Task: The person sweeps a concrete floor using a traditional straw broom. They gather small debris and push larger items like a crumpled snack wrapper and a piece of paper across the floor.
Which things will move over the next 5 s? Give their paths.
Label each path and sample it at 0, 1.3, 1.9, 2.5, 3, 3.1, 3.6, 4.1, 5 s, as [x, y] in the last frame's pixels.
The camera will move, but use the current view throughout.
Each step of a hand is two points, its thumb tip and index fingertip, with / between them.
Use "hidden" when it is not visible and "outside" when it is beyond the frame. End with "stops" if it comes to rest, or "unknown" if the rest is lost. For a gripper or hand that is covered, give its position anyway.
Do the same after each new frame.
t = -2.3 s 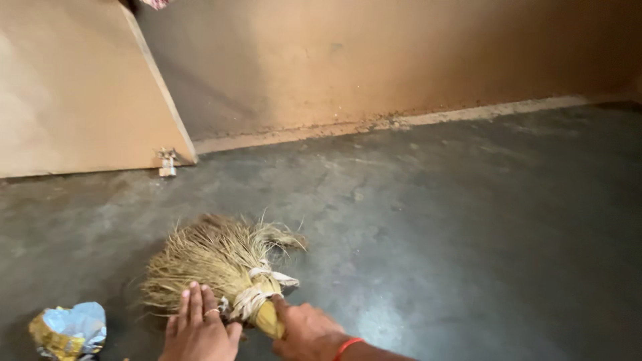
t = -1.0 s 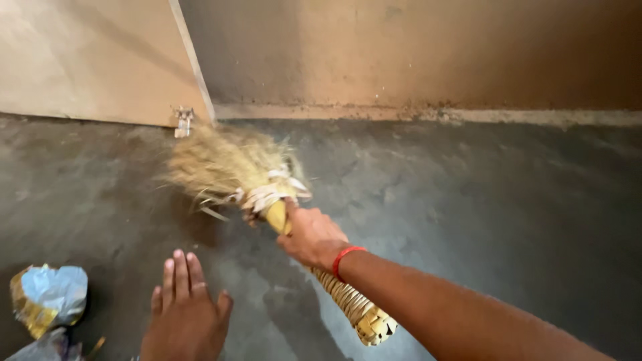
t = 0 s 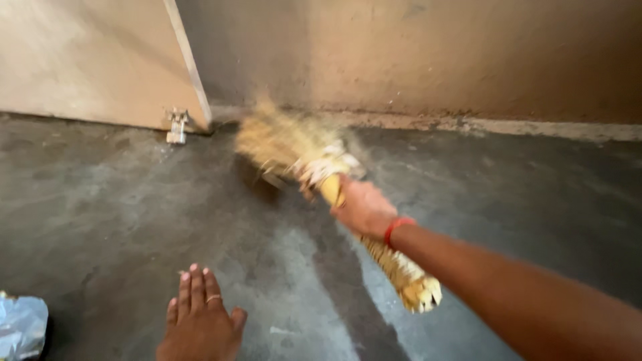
straw broom: [327, 175] [156, 347] outside outside outside outside outside outside outside
crumpled yellow snack wrapper: [20, 327] outside outside outside stops
left hand: [232, 306]/[201, 271] outside outside outside outside outside outside outside outside
right hand: [333, 210]/[339, 181] outside/[185, 324] outside outside outside outside outside outside outside

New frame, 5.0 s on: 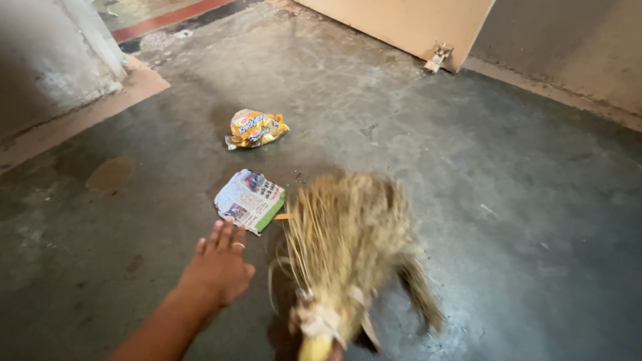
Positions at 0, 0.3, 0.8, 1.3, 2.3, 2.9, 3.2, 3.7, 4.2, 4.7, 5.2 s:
straw broom: [323, 319] [302, 237] [362, 261] [305, 182] outside [232, 290] [146, 360] outside outside outside outside
left hand: [248, 264]/[238, 223] [240, 251]/[229, 213] [256, 241]/[244, 205] [231, 220]/[214, 188] [79, 295]/[23, 241] outside/[23, 351] outside outside outside outside outside
right hand: [312, 338]/[360, 308] [282, 286]/[325, 252] [340, 306]/[381, 276] [293, 220]/[309, 194] outside [279, 318]/[242, 280] outside/[150, 346] outside outside/[116, 353] outside outside/[87, 352]

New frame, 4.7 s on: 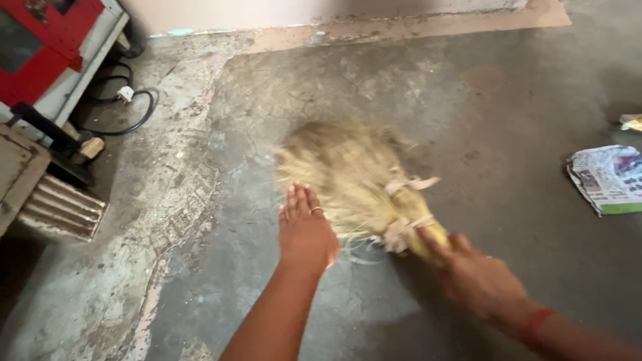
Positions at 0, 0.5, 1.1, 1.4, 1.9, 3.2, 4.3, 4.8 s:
straw broom: [411, 229] [442, 182] [402, 203] [469, 159] [295, 271] [360, 146] [319, 171] [325, 116]
left hand: [318, 230]/[304, 185] [318, 214]/[296, 168] [293, 227]/[263, 188] [283, 224]/[253, 184] [250, 222]/[218, 186] [301, 169]/[272, 135] [236, 166]/[212, 135] [232, 140]/[197, 123]
right hand: [446, 281]/[422, 226] [462, 231]/[452, 183] [424, 234]/[414, 201] [477, 195]/[475, 157] [324, 296]/[298, 265] [376, 170]/[365, 141] [339, 194]/[332, 170] [337, 147]/[345, 134]

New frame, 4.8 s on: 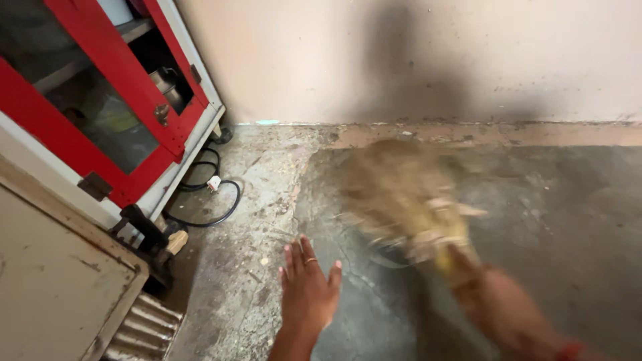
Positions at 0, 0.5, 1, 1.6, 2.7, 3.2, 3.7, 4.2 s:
straw broom: [441, 241] [365, 260] [377, 221] [380, 191] [553, 208] [529, 283] outside [560, 239]
left hand: [338, 264]/[299, 237] [373, 261]/[344, 247] [352, 240]/[324, 223] [356, 256]/[328, 237] [442, 229]/[417, 204] [517, 212]/[494, 182] [588, 238]/[566, 202] [572, 201]/[548, 168]
right hand: [462, 285]/[464, 265] [382, 301]/[370, 269] [384, 254]/[384, 219] [383, 217]/[384, 191] [550, 235]/[559, 205] [565, 322]/[551, 281] outside [573, 273]/[551, 241]

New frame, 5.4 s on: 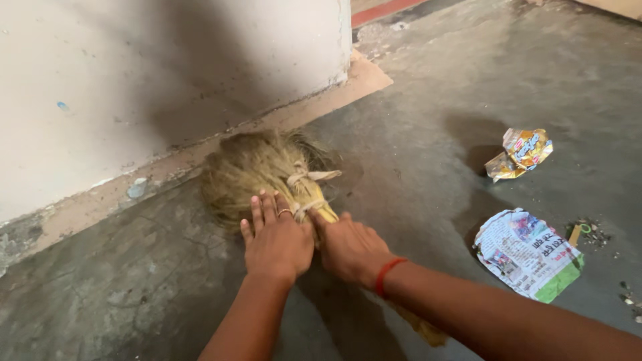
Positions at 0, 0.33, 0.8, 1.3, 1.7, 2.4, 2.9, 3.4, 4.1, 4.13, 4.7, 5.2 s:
straw broom: [309, 209] [367, 165] [500, 131] [524, 245] [544, 133] [612, 317] [634, 263] [600, 189] [636, 188] [633, 182] outside outside
crumpled yellow snack wrapper: [522, 152] [522, 152] [522, 152] [522, 152] [624, 120] [618, 122] stops
newspaper scrap with green edge: [528, 255] [528, 255] [528, 255] [528, 255] [528, 255] [512, 220] [522, 151] [542, 117] [538, 102] [538, 101] [535, 91] [535, 91]
left hand: [305, 223]/[273, 193] [310, 232]/[285, 201] [340, 215]/[313, 177] [369, 205]/[347, 162] [400, 185]/[378, 144] [540, 233]/[503, 183] [543, 213]/[514, 167] [546, 206]/[518, 158] [540, 211]/[515, 164] [539, 210]/[515, 164] [629, 292]/[601, 208] outside/[629, 294]
right hand: [324, 245]/[312, 207] [384, 194]/[375, 162] [522, 160]/[508, 127] [585, 277]/[543, 242] [573, 157]/[551, 126] outside outside outside/[610, 189] outside outside outside outside

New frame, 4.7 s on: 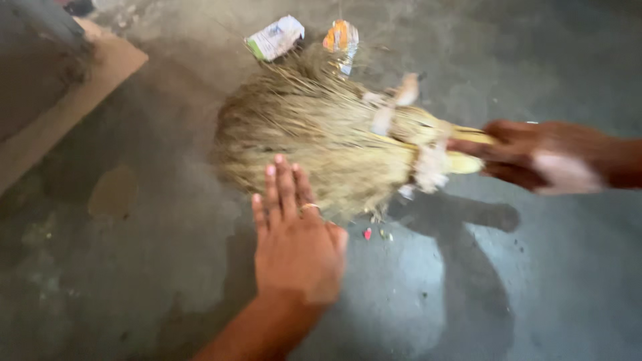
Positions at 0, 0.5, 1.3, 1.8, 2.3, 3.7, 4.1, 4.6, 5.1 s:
straw broom: [431, 155] [502, 185] [435, 146] [417, 152] [357, 95] [246, 213] [198, 236] [280, 105] [306, 135]
left hand: [328, 226]/[292, 165] [396, 269]/[348, 216] [375, 183]/[315, 150] [381, 181]/[338, 150] [338, 120]/[292, 89] [247, 246]/[159, 225] [212, 258]/[137, 234] [278, 153]/[241, 106] [282, 162]/[239, 113]
right hand: [482, 188]/[433, 153] [545, 208]/[489, 201] [476, 158]/[462, 129] [475, 167]/[426, 147] [403, 114]/[362, 93] [317, 217]/[260, 202] [257, 241]/[204, 232] [318, 121]/[286, 98] [351, 147]/[310, 127]

